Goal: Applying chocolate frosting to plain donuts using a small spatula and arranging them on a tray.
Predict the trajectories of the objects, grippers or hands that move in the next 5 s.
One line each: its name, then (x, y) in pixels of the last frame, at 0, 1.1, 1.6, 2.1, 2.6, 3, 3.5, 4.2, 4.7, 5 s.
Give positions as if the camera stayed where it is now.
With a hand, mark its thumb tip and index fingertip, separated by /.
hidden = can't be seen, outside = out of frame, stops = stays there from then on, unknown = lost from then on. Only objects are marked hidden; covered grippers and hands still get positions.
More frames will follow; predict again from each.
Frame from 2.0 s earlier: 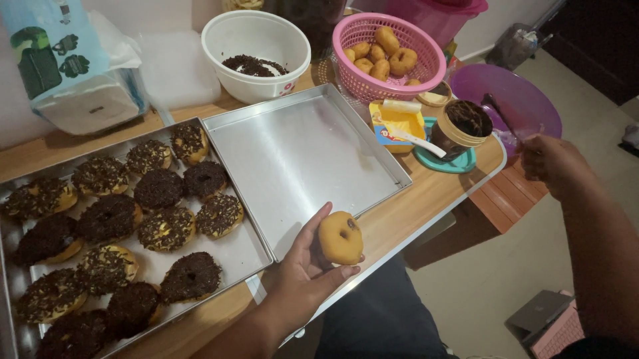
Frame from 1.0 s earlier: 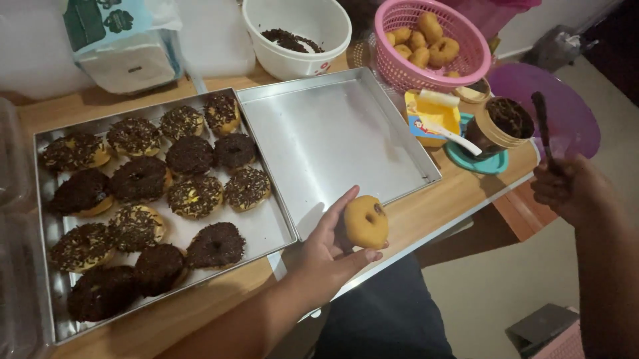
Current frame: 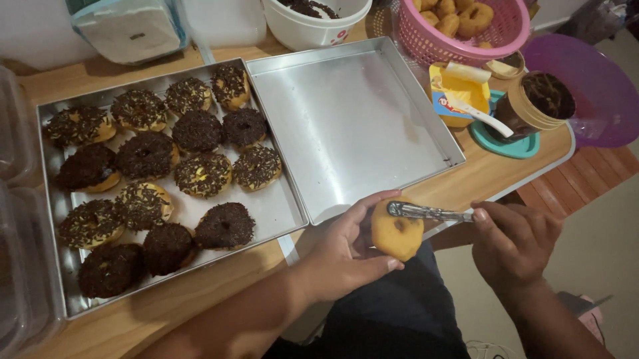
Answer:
donut: (397, 229) (392, 216) (389, 215) (393, 216) (396, 217) (398, 224) (397, 226) (395, 220) stops
small metal frosting spatula: (431, 212) (433, 203) (419, 231) (444, 225) (445, 203) (440, 203) (433, 214) (453, 210) (448, 215) (453, 230)
left hand: (400, 264)/(399, 197) (398, 250)/(380, 178) (397, 250)/(377, 177) (398, 254)/(389, 190) (401, 255)/(391, 187) (402, 258)/(393, 193) stops
right hand: (486, 210)/(480, 212) (482, 225)/(474, 223) (468, 237)/(462, 238) (497, 230)/(491, 239) (487, 215)/(490, 221) (482, 216)/(480, 221) (473, 225)/(474, 226) (499, 214)/(499, 221) (502, 213)/(493, 219) (508, 217)/(495, 227)

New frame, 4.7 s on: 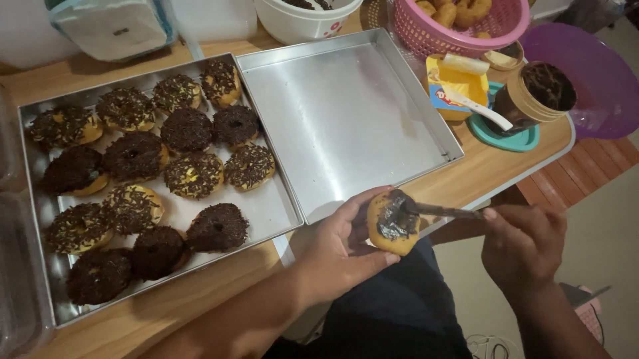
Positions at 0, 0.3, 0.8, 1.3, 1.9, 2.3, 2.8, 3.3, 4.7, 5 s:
small metal frosting spatula: (446, 211) (451, 227) (436, 219) (443, 225) (427, 238) (477, 226) (433, 228) (600, 117) (569, 106) (587, 112)
right hand: (501, 209)/(492, 215) (507, 213)/(494, 223) (486, 214)/(481, 222) (490, 226)/(486, 225) (462, 248)/(460, 240) (508, 235)/(511, 229) (472, 223)/(477, 228) outside/(638, 128) (608, 107)/(605, 108) (622, 110)/(607, 116)

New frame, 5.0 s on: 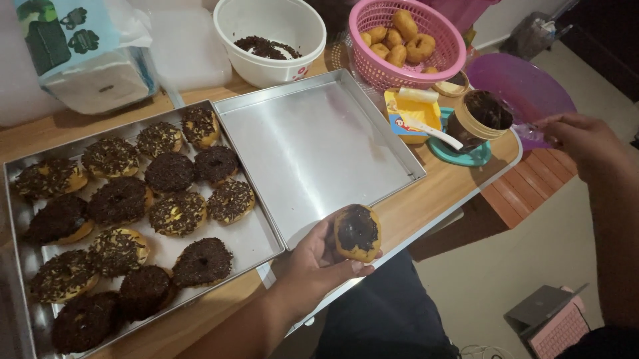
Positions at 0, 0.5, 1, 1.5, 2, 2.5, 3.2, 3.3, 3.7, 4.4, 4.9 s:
donut: (356, 233) (357, 232) (356, 231) (355, 230) (356, 230) (356, 231) (357, 230) (357, 227) (389, 225) (373, 214) (351, 232)
small metal frosting spatula: (519, 127) (522, 111) (514, 123) (514, 124) (514, 118) (512, 121) (529, 104) (524, 103) (518, 121) (475, 146) (385, 229)
left hand: (366, 264)/(357, 213) (367, 263)/(358, 211) (364, 262)/(355, 208) (363, 260)/(353, 208) (366, 263)/(356, 207) (366, 264)/(355, 208) (368, 264)/(357, 208) (370, 261)/(357, 205) (397, 251)/(384, 205) (385, 243)/(365, 191) (359, 265)/(346, 205)
right hand: (545, 123)/(535, 128) (540, 136)/(546, 147) (526, 144)/(527, 157) (527, 145)/(528, 160) (525, 135)/(525, 159) (526, 134)/(523, 160) (539, 125)/(537, 152) (536, 127)/(537, 152) (537, 136)/(537, 160) (504, 162)/(514, 179) (419, 234)/(426, 233)

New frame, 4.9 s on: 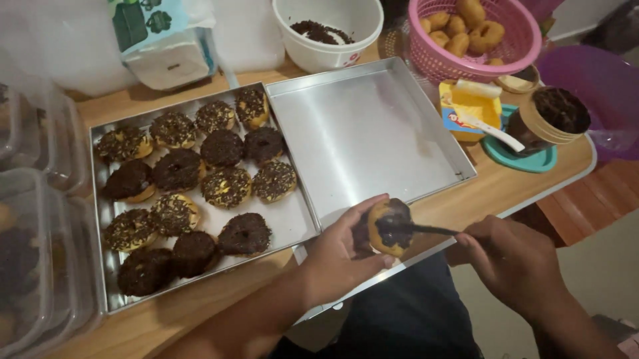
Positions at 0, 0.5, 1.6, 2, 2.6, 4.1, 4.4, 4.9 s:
donut: (390, 227) (393, 235) (388, 228) (397, 242) (393, 234) (397, 243) (401, 249) (403, 254)
small metal frosting spatula: (424, 228) (443, 227) (446, 246) (423, 225) (446, 229) (440, 237) (444, 243) (453, 235)
left hand: (395, 261)/(387, 199) (392, 264)/(394, 207) (392, 266)/(386, 204) (398, 277)/(395, 215) (394, 268)/(391, 209) (398, 276)/(399, 223) (392, 278)/(403, 236) (393, 281)/(406, 237)
right hand: (462, 239)/(470, 238) (482, 241)/(487, 240) (498, 236)/(489, 238) (473, 224)/(472, 220) (477, 233)/(480, 229) (477, 219)/(471, 221) (475, 217)/(474, 222) (483, 217)/(486, 218)

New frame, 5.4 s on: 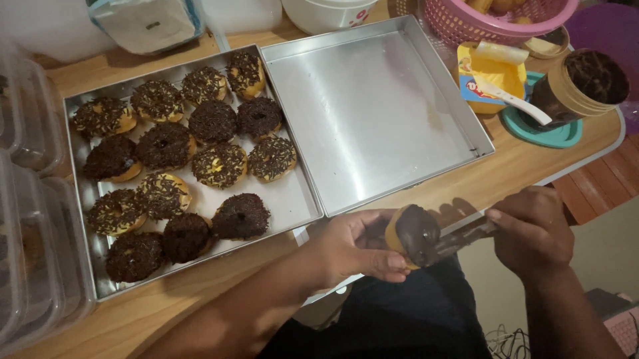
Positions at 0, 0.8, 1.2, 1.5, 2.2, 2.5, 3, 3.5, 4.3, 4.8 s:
donut: (412, 236) (408, 236) (404, 238) (399, 226) (392, 219) (405, 237) (406, 241) (407, 242) (412, 241) (414, 236)
small metal frosting spatula: (459, 234) (475, 218) (473, 214) (455, 207) (446, 229) (437, 227) (453, 232) (470, 247) (466, 225) (481, 219)
left hand: (400, 266)/(413, 220) (387, 269)/(414, 220) (380, 268)/(414, 214) (388, 258)/(404, 198) (398, 262)/(382, 197) (405, 272)/(397, 214) (403, 272)/(399, 217) (405, 269)/(402, 217) (392, 270)/(415, 205) (397, 269)/(417, 201)
right hand: (497, 205)/(495, 212) (512, 203)/(520, 204) (517, 197)/(521, 203) (508, 204)/(505, 208) (496, 221)/(493, 226) (477, 212)/(474, 212) (510, 210)/(495, 212) (528, 211)/(514, 219) (510, 207)/(517, 213) (528, 222)/(524, 216)

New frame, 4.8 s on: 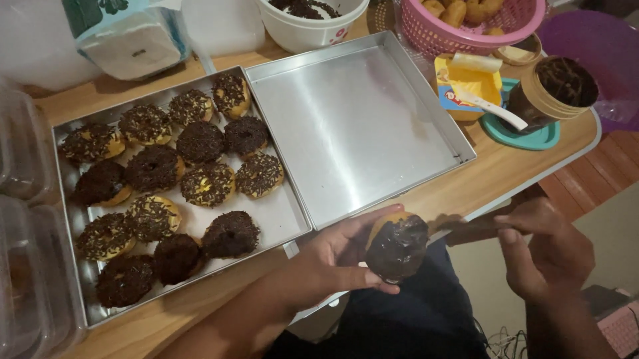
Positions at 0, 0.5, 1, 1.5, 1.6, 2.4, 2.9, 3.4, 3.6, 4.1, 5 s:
donut: (397, 246) (399, 253) (388, 246) (393, 246) (391, 243) (389, 240) (389, 240) (386, 234) (390, 240) stops
small metal frosting spatula: (464, 225) (448, 241) (460, 235) (455, 219) (450, 223) (433, 236) (450, 250) (458, 221) (444, 219) (445, 225) (454, 219)
left hand: (381, 280)/(400, 211) (387, 284)/(406, 219) (371, 279)/(394, 211) (390, 285)/(387, 217) (390, 285)/(382, 214) (391, 281)/(380, 215) (391, 277)/(381, 216) (384, 269)/(382, 208) (384, 275)/(387, 209) (378, 272)/(383, 210) (370, 274)/(384, 213)
right hand: (509, 227)/(505, 221) (484, 246)/(478, 234) (508, 240)/(501, 229) (500, 245)/(485, 225) (499, 246)/(480, 227) (490, 255)/(473, 238) (518, 269)/(494, 240) (514, 228)/(502, 220) (499, 224)/(490, 217) (494, 226)/(489, 222) (496, 237)/(488, 224)

